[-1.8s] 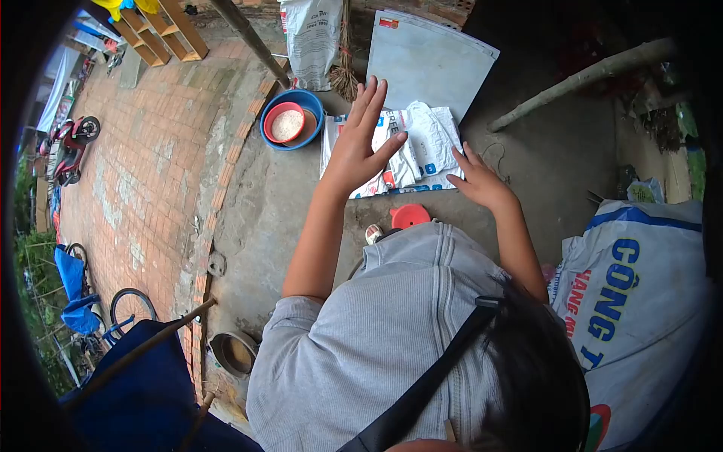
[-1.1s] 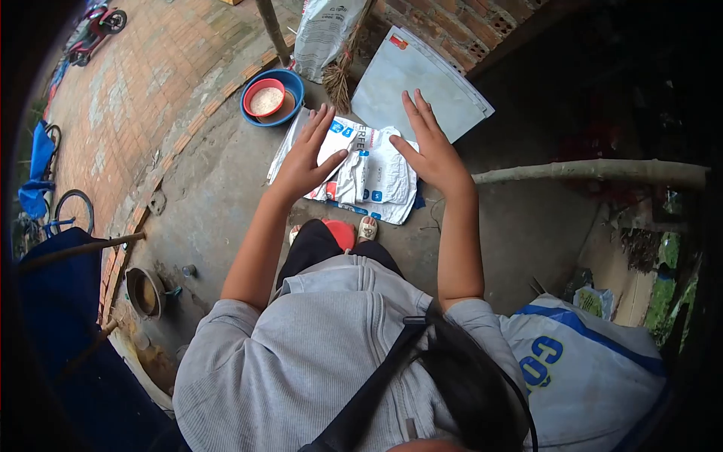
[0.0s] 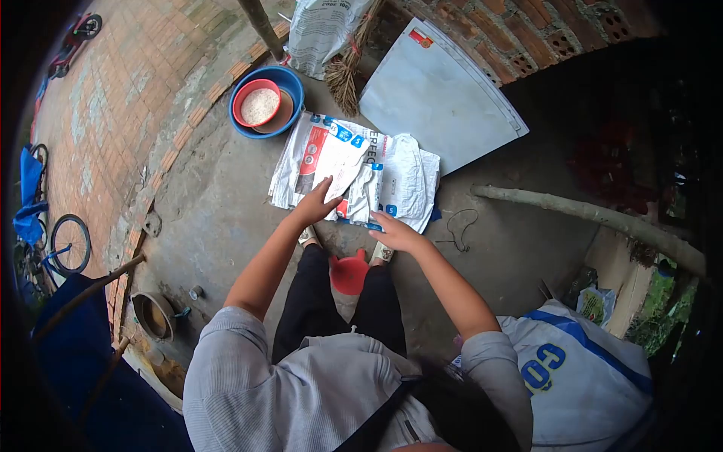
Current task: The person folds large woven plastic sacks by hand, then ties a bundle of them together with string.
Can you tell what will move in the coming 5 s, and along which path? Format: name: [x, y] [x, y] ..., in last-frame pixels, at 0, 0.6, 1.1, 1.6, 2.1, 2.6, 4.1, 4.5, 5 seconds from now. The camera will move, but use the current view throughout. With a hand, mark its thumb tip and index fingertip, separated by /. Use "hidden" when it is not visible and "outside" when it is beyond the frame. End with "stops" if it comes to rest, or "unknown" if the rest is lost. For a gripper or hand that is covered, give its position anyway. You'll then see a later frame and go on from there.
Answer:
white woven sack with blue trim and red pig print: [348, 175] [348, 175] [357, 181] [361, 185] [363, 215] [367, 187] [357, 170] [359, 164] [364, 169]
white woven sack with black trim: hidden hidden hidden hidden [379, 231] [370, 197] [366, 222] stops
left hand: [341, 201]/[330, 177] [350, 199]/[350, 180] [362, 188]/[365, 171] [364, 212]/[367, 181] [354, 198]/[355, 192] [362, 173]/[355, 168] [324, 188]/[323, 187] [290, 174]/[288, 170] [255, 142]/[250, 139]
right hand: [371, 233]/[372, 211] [374, 205]/[380, 200] [356, 194]/[367, 191] [367, 190]/[368, 182] [354, 210]/[361, 196] [375, 222]/[370, 203] [410, 164]/[415, 152] [437, 164]/[441, 160] [392, 201]/[388, 201]

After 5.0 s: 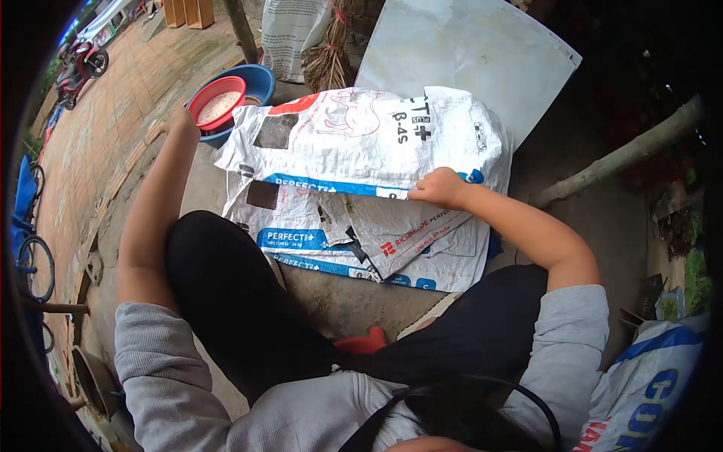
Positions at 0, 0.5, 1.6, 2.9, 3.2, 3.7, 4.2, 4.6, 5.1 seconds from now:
white woven sack with blue trim and red pig print: [361, 141] [368, 176] [369, 175] [388, 170] [381, 167] [389, 175] [389, 182] [392, 178] [408, 175]
left hand: [184, 110]/[182, 115] [317, 168]/[326, 167] [286, 127]/[302, 133] [354, 124]/[351, 112] [276, 120]/[263, 119] [305, 139]/[305, 135] [316, 144]/[317, 142] [292, 126]/[291, 116] [374, 142]/[378, 136]
right hand: [425, 195]/[417, 195] [448, 184]/[452, 187] [457, 193]/[453, 174] [457, 110]/[455, 101] [485, 149]/[492, 142] [405, 208]/[409, 178] [328, 210]/[337, 184] [332, 221]/[334, 200] [337, 167]/[333, 160]

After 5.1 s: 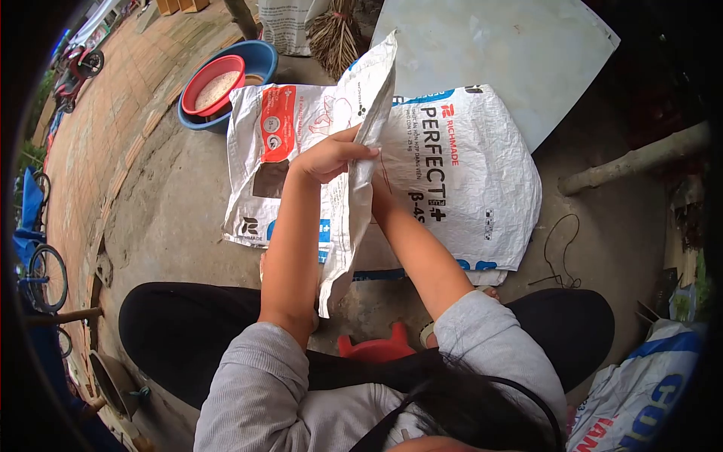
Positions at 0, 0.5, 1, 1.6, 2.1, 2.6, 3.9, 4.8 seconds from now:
white woven sack with blue trim and red pig print: [412, 175] [398, 181] [434, 177] [435, 181] [432, 181] [426, 178] [408, 184] [414, 185]
left hand: [368, 147]/[375, 135] [251, 115]/[257, 116] [406, 127]/[391, 102] [415, 174]/[417, 168] [359, 173]/[346, 158] [358, 178]/[343, 165] [437, 179]/[411, 158] [391, 184]/[378, 166]
right hand: [334, 163]/[330, 154] [367, 194]/[366, 174] [410, 184]/[412, 168] [424, 169]/[434, 155] [381, 187]/[393, 166] [378, 188]/[391, 166] [443, 160]/[422, 163] [418, 177]/[444, 162]

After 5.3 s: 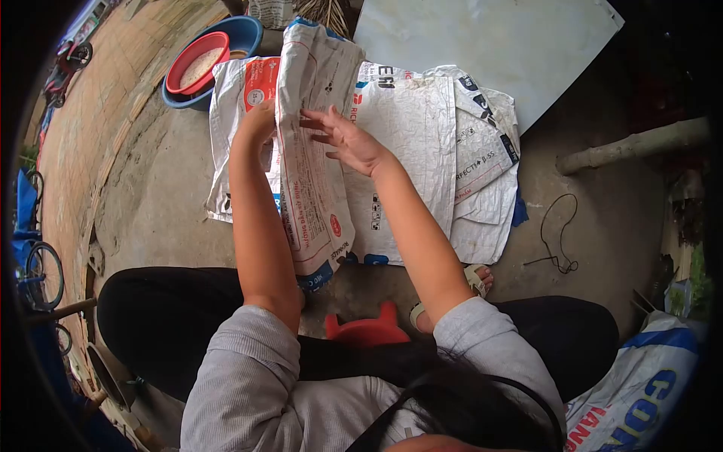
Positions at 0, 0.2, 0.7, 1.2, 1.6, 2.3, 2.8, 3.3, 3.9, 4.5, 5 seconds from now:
white woven sack with blue trim and red pig print: [350, 164] [336, 165] [330, 170] [332, 162] [327, 147] [368, 118] [375, 159] [343, 170] [340, 164] [356, 163] [355, 160]
left hand: [286, 104]/[284, 109] [210, 79]/[201, 78] [308, 180]/[288, 166] [274, 104]/[276, 95] [272, 48]/[286, 41] [245, 109]/[247, 107] [248, 161]/[245, 132] [229, 120]/[243, 99] [215, 139]/[215, 135] [278, 142]/[263, 132] [256, 166]/[241, 165]
right hand: [332, 104]/[303, 114] [264, 193]/[256, 185] [320, 228]/[323, 190] [305, 255]/[297, 215] [306, 232]/[307, 211] [471, 166]/[454, 156] [278, 214]/[277, 189] [301, 176]/[303, 160] [289, 174]/[295, 146] [283, 195]/[283, 184] [278, 182]/[275, 166]

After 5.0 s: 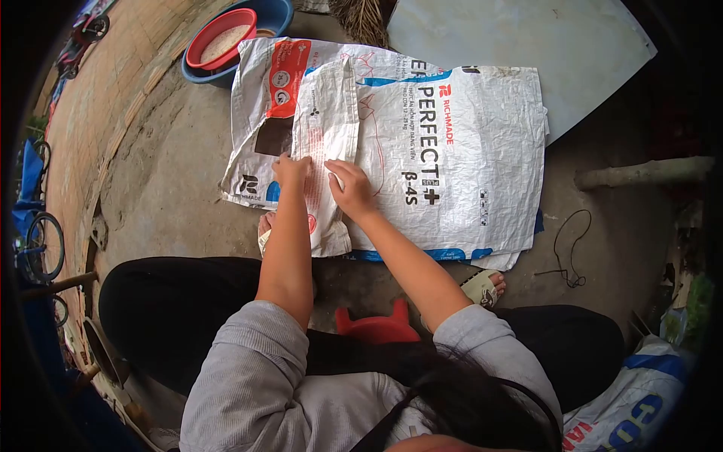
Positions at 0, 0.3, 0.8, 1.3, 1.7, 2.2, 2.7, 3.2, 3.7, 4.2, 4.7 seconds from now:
white woven sack with blue trim and red pig print: [412, 164] [416, 163] [432, 163] [445, 166] [444, 166] [440, 160] [450, 165] [426, 174] [440, 173] [439, 170] [426, 170]
left hand: [302, 158]/[284, 154] [320, 147]/[317, 140] [412, 152]/[388, 127] [410, 168]/[408, 148] [381, 151]/[366, 139] [439, 140]/[413, 118] [429, 168]/[416, 149] [380, 151]/[372, 148] [462, 177]/[452, 148] [441, 181]/[427, 149] [410, 141]/[409, 147]
right hand: [332, 178]/[331, 160] [330, 182]/[336, 158] [413, 134]/[388, 141] [402, 151]/[412, 134] [397, 164]/[409, 145] [438, 132]/[413, 129] [438, 156]/[467, 133] [390, 168]/[418, 147] [459, 149]/[445, 149] [463, 147]/[458, 152] [448, 148]/[446, 144]

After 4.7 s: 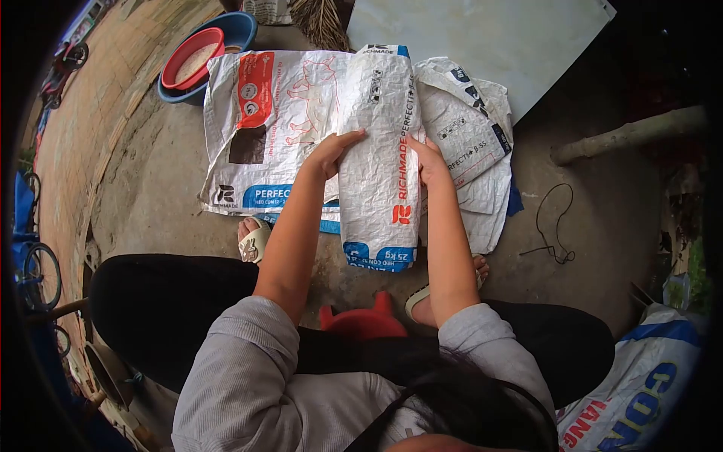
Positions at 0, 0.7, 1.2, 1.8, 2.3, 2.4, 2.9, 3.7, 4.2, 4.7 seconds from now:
white woven sack with blue trim and red pig print: [380, 156] [320, 124] [328, 21] [279, 69] [308, 113] [305, 119] stops
white woven sack with black trim: [461, 130] [461, 130] [461, 130] [438, 149] [428, 145] [428, 145] [426, 145] [499, 77] [446, 76] [417, 162]
left hand: [364, 132]/[367, 139] [307, 108]/[308, 104] [302, 24]/[310, 17] [259, 65]/[247, 59] [325, 137]/[326, 115] [331, 146]/[332, 128] [348, 94]/[344, 85] [480, 148]/[477, 123] [256, 18]/[251, 14] [345, 0]/outside
right hand: [405, 135]/[404, 133] [362, 136]/[359, 149] [458, 30]/[474, 63] [428, 78]/[451, 84] [362, 200]/[377, 166] [365, 198]/[378, 163] [388, 163]/[391, 163] unknown

